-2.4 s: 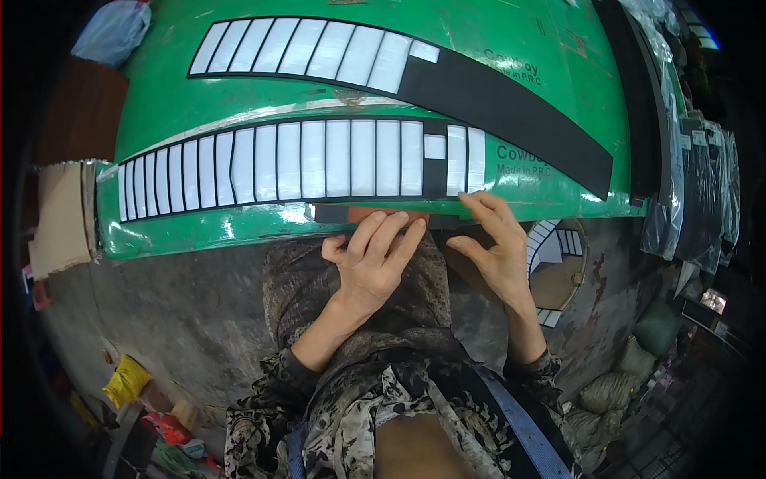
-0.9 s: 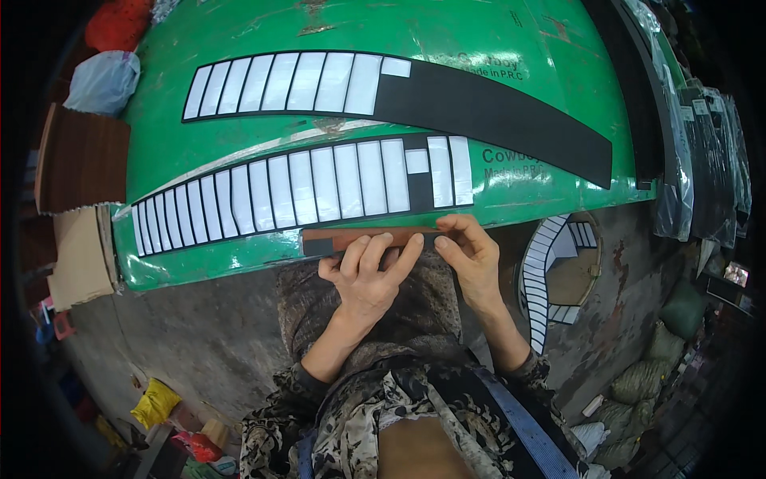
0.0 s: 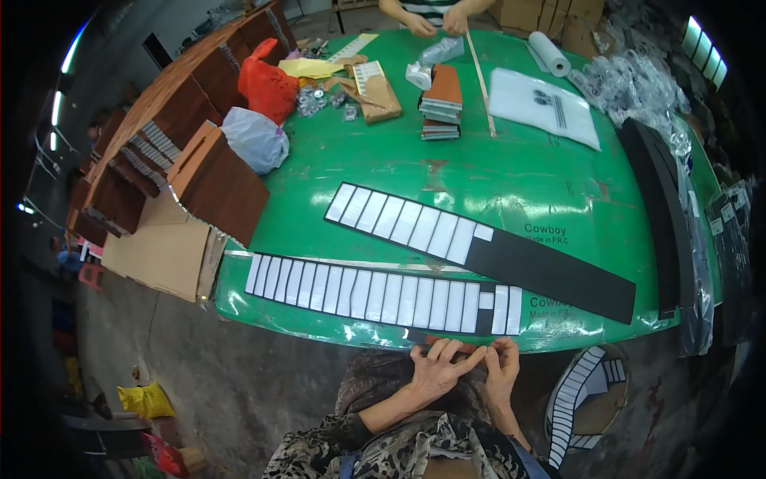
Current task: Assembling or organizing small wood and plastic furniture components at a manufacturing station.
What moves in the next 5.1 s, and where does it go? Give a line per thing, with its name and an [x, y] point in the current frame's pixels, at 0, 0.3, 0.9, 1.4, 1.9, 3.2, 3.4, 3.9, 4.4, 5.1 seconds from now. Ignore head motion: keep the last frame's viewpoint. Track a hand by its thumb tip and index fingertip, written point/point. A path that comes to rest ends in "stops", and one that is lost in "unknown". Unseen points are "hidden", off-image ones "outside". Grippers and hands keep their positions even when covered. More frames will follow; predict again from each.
brown wooden panel: [449, 342] [445, 333] [478, 148] [472, 90] [462, 85] hidden hidden hidden hidden hidden
brown wooden panel: [200, 159] [200, 159] [200, 159] [200, 159] [204, 161] [443, 339] [449, 340] [450, 344] [452, 340] [437, 339]
small black foam pad: [486, 287] [486, 287] [486, 287] [486, 287] [486, 287] [486, 287] [486, 287] [488, 283] [488, 283] [466, 330]
left hand: [461, 359]/[480, 351] [454, 356]/[479, 347] [260, 296]/[257, 277] [197, 224]/[195, 207] [206, 179]/[187, 175] [400, 348]/[397, 333] [401, 347]/[404, 335] [404, 354]/[406, 341] [410, 350]/[414, 327] [416, 351]/[413, 332]
right hand: [488, 349]/[493, 342] [490, 348]/[494, 332] [511, 96]/[504, 93] [472, 60]/[475, 69] [510, 77]/[506, 76] [503, 322]/[510, 302] [493, 298]/[494, 286] [496, 288]/[491, 282] [495, 287]/[492, 285] [468, 340]/[462, 322]

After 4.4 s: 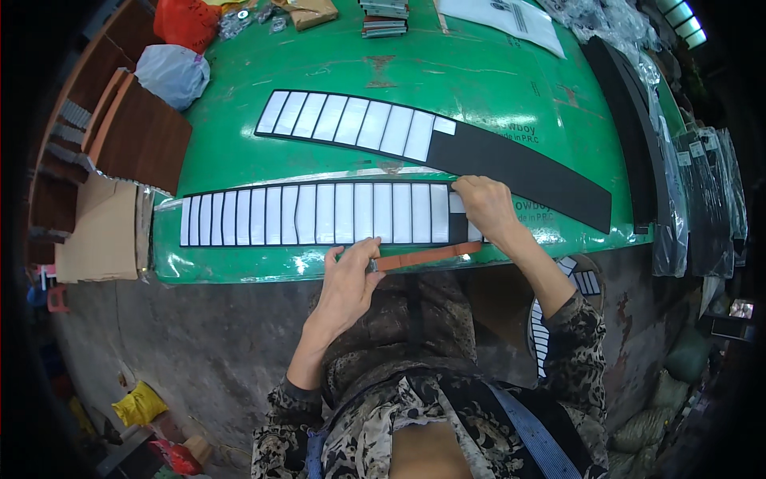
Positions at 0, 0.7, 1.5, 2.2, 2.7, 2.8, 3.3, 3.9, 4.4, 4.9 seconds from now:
brown wooden panel: [424, 256] [407, 258] [400, 261] [399, 260] [411, 262] [411, 262] [423, 258] stops
small black foam pad: [456, 188] [443, 243] [388, 271] [387, 270] [395, 267] [393, 265] [385, 266] [388, 272] [384, 266] [383, 266]
small black foam pad: [442, 140] [442, 140] [442, 140] [442, 140] [442, 140] [442, 140] [442, 140] [442, 140] [444, 134] [475, 130]
left hand: [376, 275]/[376, 246] [383, 275]/[376, 253] [395, 286]/[387, 262] [394, 285]/[384, 261] [388, 276]/[381, 257] [385, 275]/[378, 256] [373, 277]/[391, 268] [378, 283]/[399, 272] [373, 276]/[395, 265] [375, 277]/[393, 263]
right hand: [464, 192]/[459, 190] [444, 255]/[433, 233] [410, 281]/[397, 260] [411, 280]/[394, 259] [416, 281]/[407, 245] [415, 279]/[409, 249] [413, 281]/[404, 264] [439, 161]/[445, 132] [437, 163]/[442, 133] [462, 137]/[477, 134]

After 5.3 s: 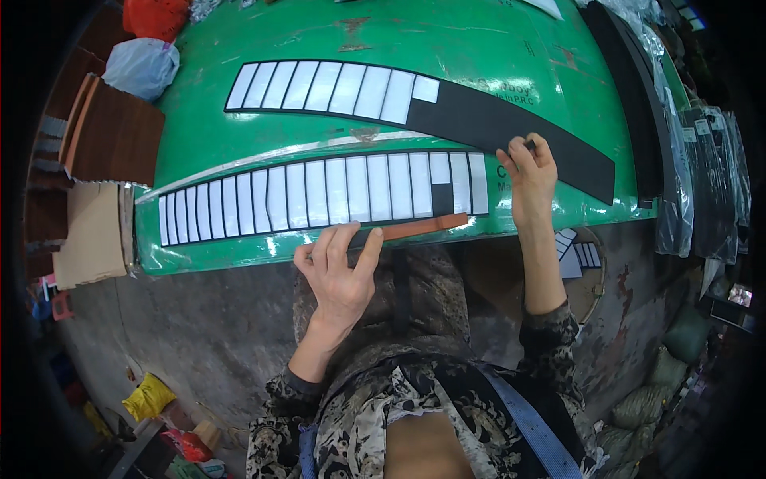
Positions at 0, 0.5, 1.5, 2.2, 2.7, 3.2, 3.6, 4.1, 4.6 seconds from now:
small black foam pad: [360, 238] [361, 251] [369, 257] [369, 257] [369, 256] [368, 255] [368, 256] [354, 227] [348, 219]
small black foam pad: [529, 146] [486, 223] [454, 226] [452, 226] [453, 225] [452, 225] [451, 225] [458, 213] [456, 211]
left hand: [361, 253]/[376, 230] [411, 252]/[417, 235] [429, 263]/[438, 237] [431, 262]/[439, 237] [429, 261]/[438, 235] [429, 261]/[438, 235] [428, 261]/[437, 236] [412, 247]/[430, 220] [411, 242]/[427, 214]
right hand: [510, 142]/[521, 134] [480, 238]/[485, 215] [463, 240]/[463, 218] stops

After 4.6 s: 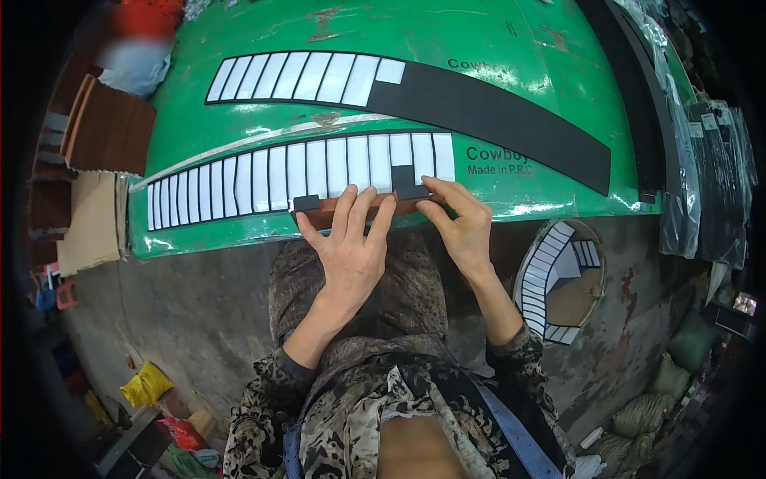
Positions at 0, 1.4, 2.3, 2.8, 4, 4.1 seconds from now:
brown wooden panel: [363, 208] [370, 221] [369, 221] [372, 228] outside outside
small black foam pad: [306, 204] [322, 227] [334, 226] hidden hidden hidden
small black foam pad: [412, 193] [428, 215] hidden hidden hidden hidden
left hand: [375, 229]/[388, 198] [389, 245]/[408, 217] [309, 220]/[312, 207] [325, 223]/[330, 221] [207, 164]/[209, 152] [197, 170]/[200, 160]
right hand: [419, 204]/[426, 179] [419, 212]/[426, 197] [425, 213]/[438, 199] [421, 220]/[435, 203] outside outside

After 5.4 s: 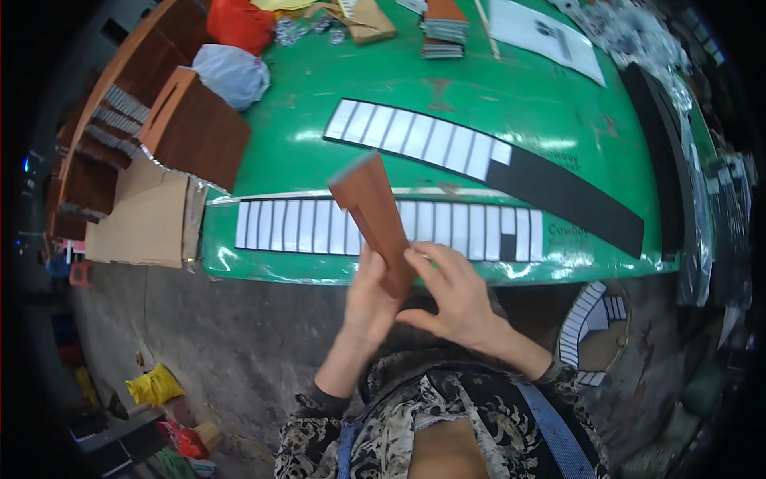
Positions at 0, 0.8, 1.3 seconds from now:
brown wooden panel: [375, 223] [457, 275] [465, 280]
left hand: [372, 251]/[386, 228] [418, 285]/[419, 265] [424, 288]/[427, 267]
right hand: [407, 309]/[413, 252] [517, 256]/[518, 232] [510, 257]/[515, 238]

